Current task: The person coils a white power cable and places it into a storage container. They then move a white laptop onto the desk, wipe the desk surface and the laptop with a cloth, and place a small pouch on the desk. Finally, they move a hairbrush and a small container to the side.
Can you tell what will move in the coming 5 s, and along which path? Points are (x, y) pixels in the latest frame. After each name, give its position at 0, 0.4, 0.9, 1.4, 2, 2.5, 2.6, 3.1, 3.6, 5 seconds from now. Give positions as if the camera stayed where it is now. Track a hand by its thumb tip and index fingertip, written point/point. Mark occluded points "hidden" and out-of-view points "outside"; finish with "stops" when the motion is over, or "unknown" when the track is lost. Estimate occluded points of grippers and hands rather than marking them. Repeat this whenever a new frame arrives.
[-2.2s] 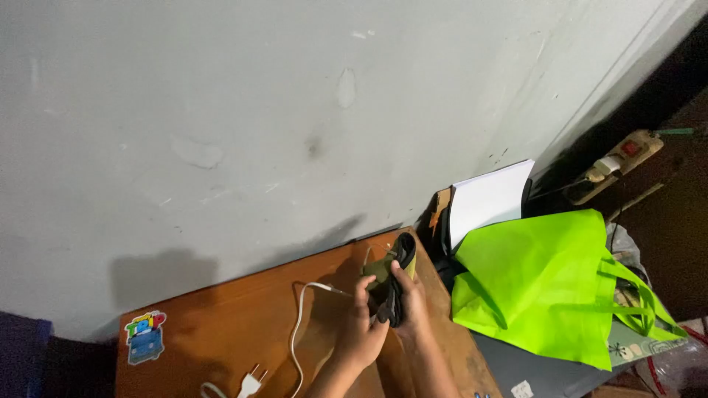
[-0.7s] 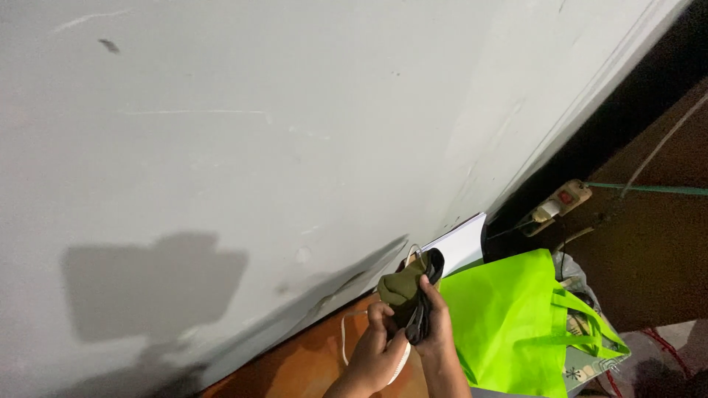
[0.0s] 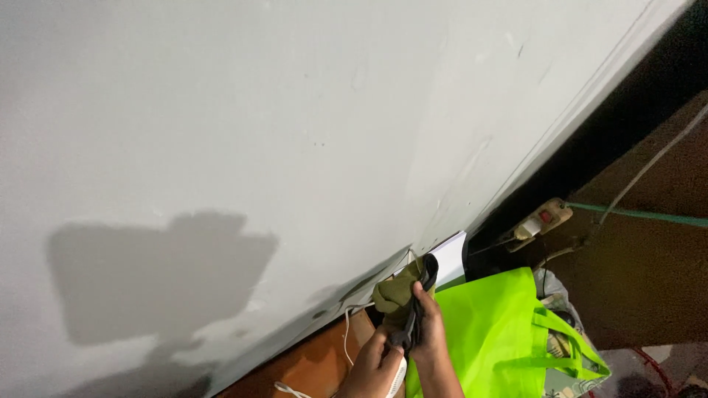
white power cable with plug and oval device: (395, 376) (402, 372) (424, 385) outside outside outside outside outside outside outside
olive green and black cloth: (403, 296) (406, 293) (423, 309) (406, 331) (401, 331) (393, 340) (391, 342) (370, 367) (380, 387) (380, 368)
left hand: (396, 351)/(399, 338) (399, 354)/(397, 357) (422, 378)/(431, 395) outside outside outside outside outside outside outside
right hand: (418, 287)/(402, 287) (421, 282)/(404, 278) (439, 294)/(419, 295) (425, 310)/(409, 307) (428, 311)/(414, 302) (420, 321)/(406, 305) (416, 322)/(400, 311) (391, 342)/(369, 339) (398, 369)/(385, 354) (406, 341)/(387, 334)

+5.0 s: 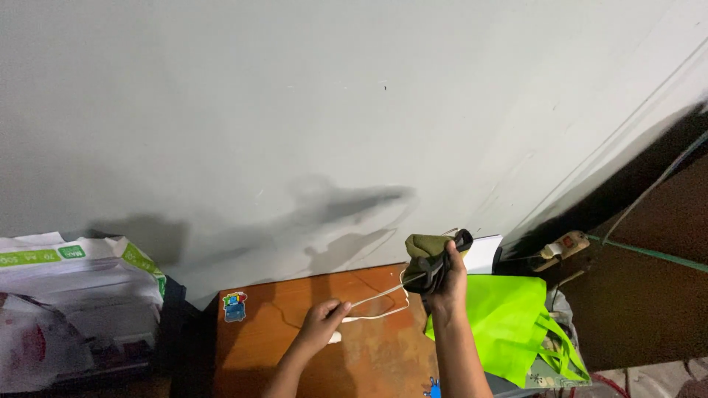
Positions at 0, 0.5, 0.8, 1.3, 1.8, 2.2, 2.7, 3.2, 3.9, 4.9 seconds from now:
white power cable with plug and oval device: (374, 298) (363, 324) (337, 367) (332, 334) (327, 317) (348, 321) (348, 372) (377, 393) (328, 381) (328, 393)
olive green and black cloth: (431, 260) (396, 279) (371, 292) (363, 295) (397, 290) (432, 292) (435, 298) (401, 308) (387, 314) (353, 333)
left hand: (346, 305)/(339, 322) (351, 334)/(350, 346) (355, 331)/(357, 335) (332, 322)/(332, 334) (306, 320)/(306, 335) (314, 329)/(316, 339) (336, 327)/(333, 314) (384, 334)/(384, 340) (312, 345)/(308, 362) (327, 372)/(332, 364)
right hand: (453, 245)/(439, 243) (413, 263)/(401, 259) (386, 278)/(377, 276) (380, 281)/(372, 277) (417, 272)/(396, 265) (454, 277)/(436, 271) (456, 283)/(436, 278) (419, 290)/(409, 291) (410, 296)/(395, 292) (374, 318)/(360, 313)

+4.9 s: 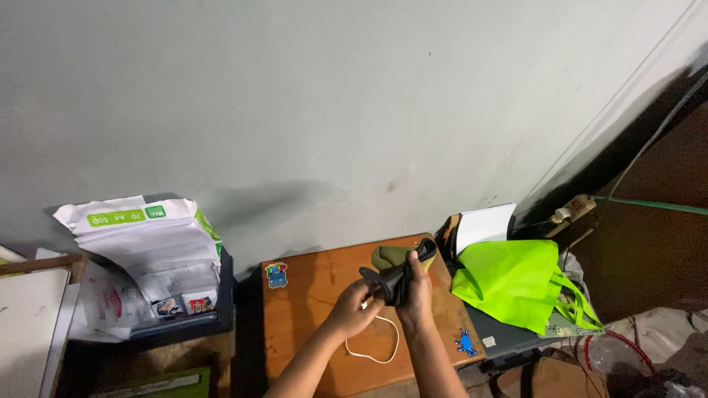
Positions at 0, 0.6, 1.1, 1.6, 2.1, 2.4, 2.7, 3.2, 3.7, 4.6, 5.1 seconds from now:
white power cable with plug and oval device: (382, 320) (384, 313) (394, 315) (410, 320) (418, 329) (409, 329) (369, 358) (352, 358) (375, 366) (395, 336) (402, 346)
olive green and black cloth: (397, 271) (433, 265) (461, 262) (462, 262) (422, 280) (416, 282) (407, 283) (391, 290) (391, 301) (446, 320) (443, 309)
left hand: (379, 302)/(383, 296) (368, 302)/(366, 314) (377, 292)/(370, 307) (397, 299)/(386, 281) (401, 305)/(403, 302) (385, 306)/(377, 318) (361, 317)/(362, 320) (350, 330)/(351, 333) (379, 309)/(376, 323) (397, 314)/(404, 315) (418, 308)/(418, 309)
right hand: (415, 255)/(401, 255) (452, 248)/(433, 245) (486, 245)/(466, 242) (485, 246)/(464, 242) (440, 265)/(429, 262) (433, 265)/(420, 262) (426, 267)/(414, 263) (410, 277)/(400, 271) (399, 291)/(393, 288) (448, 302)/(458, 307) (448, 300)/(457, 290)

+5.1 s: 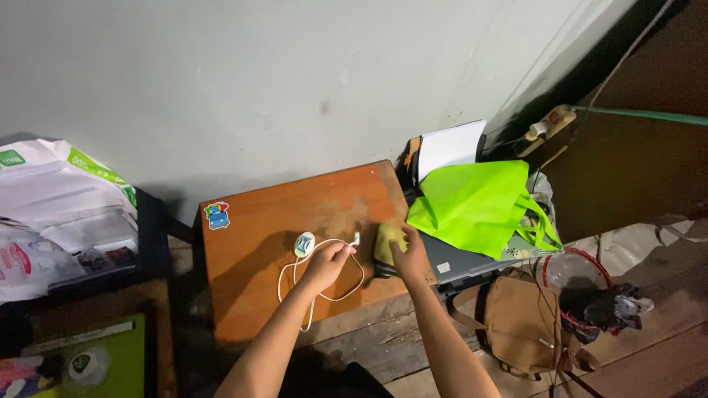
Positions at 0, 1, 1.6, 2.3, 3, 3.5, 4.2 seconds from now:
white power cable with plug and oval device: (332, 287) (338, 249) (314, 249) (257, 258) (261, 298) (255, 259) (259, 276)
left hand: (350, 249)/(352, 250) (334, 252)/(331, 261) (305, 255)/(308, 260) (239, 260)/(239, 269) (264, 259)/(259, 271) (239, 259)/(240, 267) (255, 258)/(253, 267)
right hand: (392, 238)/(404, 227) (368, 219)/(360, 225) (327, 250)/(319, 238) (332, 225)/(338, 245) (272, 238)/(279, 254) (292, 221)/(305, 242) (266, 241)/(287, 263)

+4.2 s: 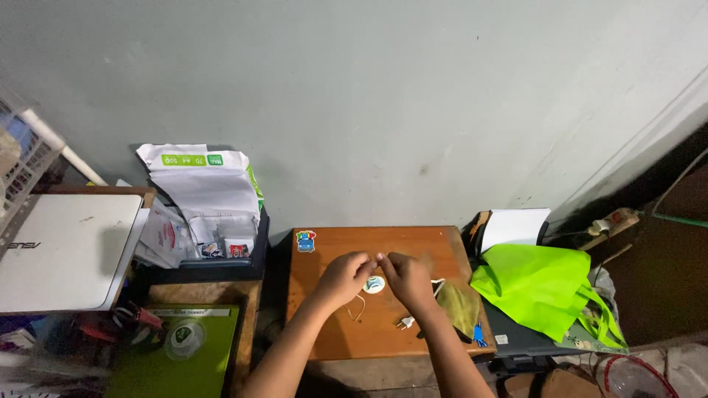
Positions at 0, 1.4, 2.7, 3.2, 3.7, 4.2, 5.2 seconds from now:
white power cable with plug and oval device: (371, 284) (418, 288) (382, 263) (384, 303) (367, 269) (355, 266) (360, 266)
left hand: (374, 267)/(368, 275) (368, 268)/(368, 275) (350, 264)/(351, 272) (354, 268)/(355, 281) (358, 252)/(371, 241) (334, 237)/(338, 217) (354, 255)/(362, 251)
right hand: (380, 257)/(391, 280) (373, 253)/(372, 253) (397, 245)/(393, 243) (377, 240)/(384, 267) (372, 259)/(373, 271) (364, 277)/(361, 281) (368, 255)/(355, 250)

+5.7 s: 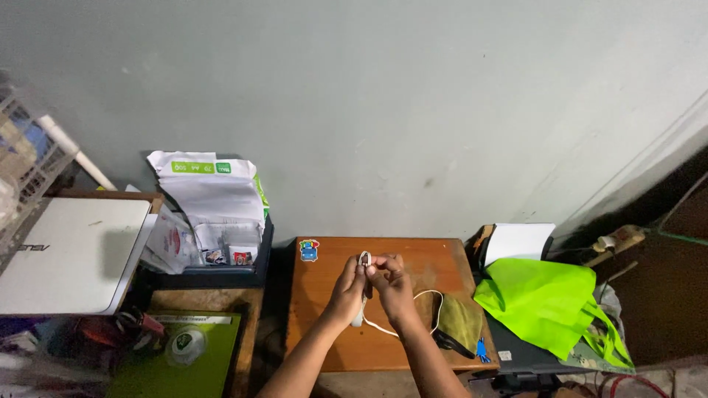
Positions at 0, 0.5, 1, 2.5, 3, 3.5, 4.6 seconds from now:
white power cable with plug and oval device: (365, 282) (360, 291) (344, 283) (353, 281) (355, 268) (359, 279) (343, 273)
left hand: (363, 266)/(376, 261) (353, 257)/(369, 256) (337, 256)/(351, 259) (345, 249)/(358, 249) (362, 266)/(363, 255) (363, 266)/(372, 263) (346, 246)/(347, 242)
right hand: (368, 270)/(365, 265) (378, 283)/(368, 284) (383, 278)/(381, 267) (371, 292)/(363, 289) (385, 262)/(376, 279) (372, 269)/(371, 266) (374, 293)/(376, 294)

